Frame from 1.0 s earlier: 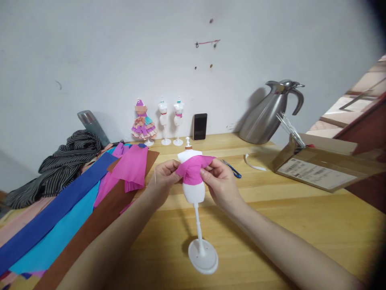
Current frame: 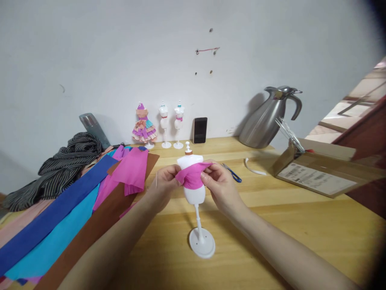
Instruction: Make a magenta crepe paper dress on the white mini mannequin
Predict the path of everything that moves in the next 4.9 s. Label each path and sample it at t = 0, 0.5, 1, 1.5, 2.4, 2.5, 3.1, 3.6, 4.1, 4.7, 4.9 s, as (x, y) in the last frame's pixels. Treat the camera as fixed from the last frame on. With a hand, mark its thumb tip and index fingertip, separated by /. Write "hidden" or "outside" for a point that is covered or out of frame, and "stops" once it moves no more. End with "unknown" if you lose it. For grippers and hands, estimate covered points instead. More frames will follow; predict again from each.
white mini mannequin on stand: (195, 195) (193, 194) (197, 194) (200, 197) (187, 176) (183, 173) (187, 168) (186, 170) (183, 172) stops
magenta crepe paper bodice piece: (193, 175) (192, 175) (194, 178) (201, 183) (181, 163) (176, 162) (184, 156) (179, 155) (175, 157) stops
left hand: (186, 177)/(184, 177) (188, 176)/(187, 177) (191, 178)/(193, 176) (196, 185)/(199, 179) (187, 172)/(185, 167) (184, 169)/(181, 165) (190, 175)/(184, 157) (172, 161)/(174, 161) (173, 160)/(173, 165) (171, 161)/(174, 166) (168, 159)/(172, 167)
right hand: (197, 172)/(198, 168) (197, 174)/(204, 178) (198, 172)/(204, 175) (195, 176)/(204, 176) (191, 180)/(190, 173) (189, 189)/(184, 175) (186, 181)/(187, 171) (188, 184)/(183, 172) (186, 186)/(180, 174) (184, 189)/(181, 180) (185, 188)/(182, 178)

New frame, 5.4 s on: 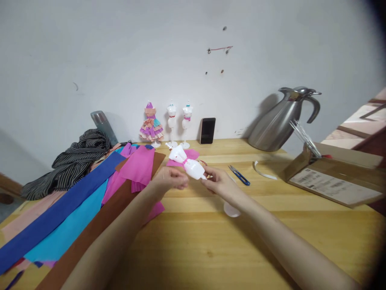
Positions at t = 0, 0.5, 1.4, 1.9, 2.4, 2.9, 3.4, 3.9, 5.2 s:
white mini mannequin on stand: (195, 170) (195, 192) (199, 192) (197, 195) stops
magenta crepe paper bodice piece: (183, 160) (183, 189) (186, 190) (186, 191) stops
left hand: (192, 180)/(190, 184) (179, 195)/(180, 186) (175, 191)/(177, 193) (174, 192)/(177, 195) (181, 210)/(182, 193) (179, 200)/(177, 203) (178, 198)/(177, 202) (178, 200)/(178, 201) (182, 195)/(184, 195)
right hand: (199, 182)/(196, 178) (207, 200)/(201, 195) (208, 198)/(196, 188) (211, 200)/(195, 191) (210, 201)/(195, 191) (211, 201)/(195, 192) (202, 204)/(197, 189) (192, 196)/(192, 198) (194, 194)/(190, 193)

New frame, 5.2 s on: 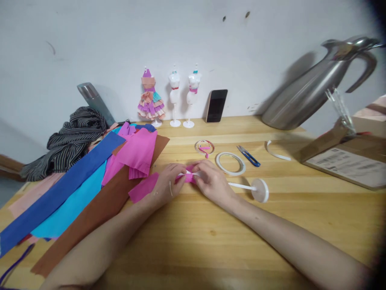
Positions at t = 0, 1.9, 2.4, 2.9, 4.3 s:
right hand: (198, 176)/(194, 175) (182, 196)/(174, 199) (191, 199)/(183, 200) (184, 166)/(191, 170) (187, 167)/(194, 178)

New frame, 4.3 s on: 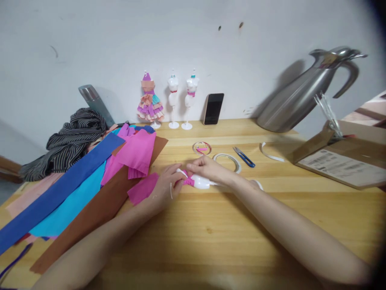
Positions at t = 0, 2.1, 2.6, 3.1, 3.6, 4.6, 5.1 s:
white mini mannequin on stand: (201, 182) (197, 145) (195, 163) (197, 166) stops
magenta crepe paper bodice piece: (188, 178) (195, 128) (206, 141) (211, 148) (204, 145) (201, 144) (200, 143)
left hand: (181, 181)/(186, 182) (192, 133)/(198, 134) (195, 143)/(202, 149) (197, 148)/(206, 149) (207, 146)/(211, 152) stops

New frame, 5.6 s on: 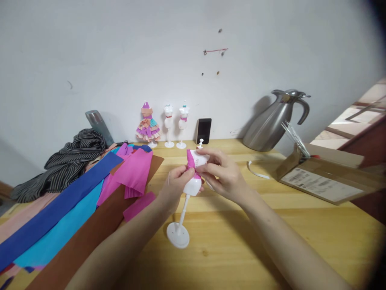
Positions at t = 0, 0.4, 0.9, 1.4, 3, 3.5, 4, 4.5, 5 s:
white mini mannequin on stand: (192, 186) (193, 188) (193, 188) (194, 188) (195, 189) (196, 191) (195, 189) (188, 189) (188, 193)
magenta crepe paper bodice piece: (192, 164) (193, 165) (193, 165) (193, 166) (194, 167) (195, 167) (194, 168) (191, 168) (194, 172)
left hand: (198, 167)/(199, 174) (198, 169)/(200, 177) (198, 168)/(200, 178) (198, 169)/(200, 179) (193, 170)/(195, 180) (198, 173)/(202, 177) (202, 177)/(201, 175) (188, 174)/(198, 169) (188, 176)/(197, 185)
right hand: (203, 170)/(198, 174) (203, 170)/(196, 167) (204, 170)/(194, 159) (203, 170)/(197, 169) (204, 171)/(193, 161) (205, 170)/(199, 144) (203, 169)/(200, 145) (207, 166)/(208, 158) (210, 169)/(202, 165)

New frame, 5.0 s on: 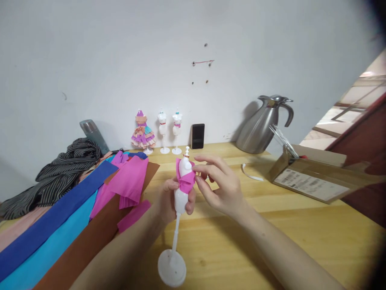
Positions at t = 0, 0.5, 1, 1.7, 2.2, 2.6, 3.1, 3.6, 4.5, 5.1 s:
white mini mannequin on stand: (181, 201) (181, 201) (184, 203) (191, 203) (192, 197) (190, 188) (188, 176) (186, 180) (177, 182) (177, 181)
magenta crepe paper bodice piece: (186, 179) (187, 179) (190, 182) (193, 181) (193, 178) (192, 175) (191, 170) (192, 169) (179, 171) (179, 169)
left hand: (181, 183)/(190, 192) (181, 183)/(190, 197) (184, 186)/(193, 187) (191, 189)/(196, 178) (198, 185)/(190, 165) unknown
right hand: (201, 176)/(192, 172) (203, 177)/(195, 173) (202, 177)/(197, 178) (205, 173)/(202, 177) (201, 182)/(200, 177) (227, 173)/(225, 169) (196, 175)/(195, 155) (190, 176)/(194, 154) (193, 173)/(188, 160) (196, 171)/(193, 158)

